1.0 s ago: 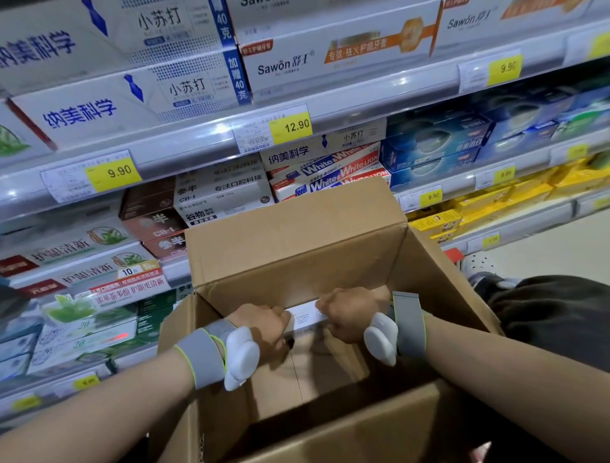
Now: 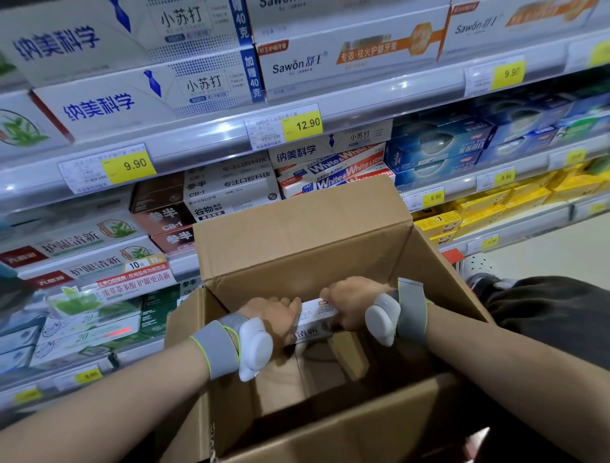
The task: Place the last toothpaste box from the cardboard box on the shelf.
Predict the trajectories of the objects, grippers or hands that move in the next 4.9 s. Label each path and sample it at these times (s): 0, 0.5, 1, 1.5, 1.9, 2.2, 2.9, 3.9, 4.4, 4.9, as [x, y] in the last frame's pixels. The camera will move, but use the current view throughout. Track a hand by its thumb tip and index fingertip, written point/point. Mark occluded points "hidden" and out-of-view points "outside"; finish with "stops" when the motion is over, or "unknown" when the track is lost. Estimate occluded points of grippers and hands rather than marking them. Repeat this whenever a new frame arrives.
white toothpaste box with red logo and green leaf: [313, 320] [328, 305] [301, 258] [150, 185] outside outside outside outside outside outside
left hand: [296, 330]/[302, 291] [308, 308]/[301, 282] [290, 256]/[281, 240] [161, 185]/[154, 153] outside/[3, 137] outside outside outside [183, 171]/[153, 121] [224, 171]/[200, 110]
right hand: [328, 320]/[328, 302] [348, 294]/[342, 286] [315, 249]/[320, 232] [168, 186]/[174, 162] [15, 146]/[43, 124] outside outside outside [213, 158]/[199, 119] [249, 161]/[223, 109]

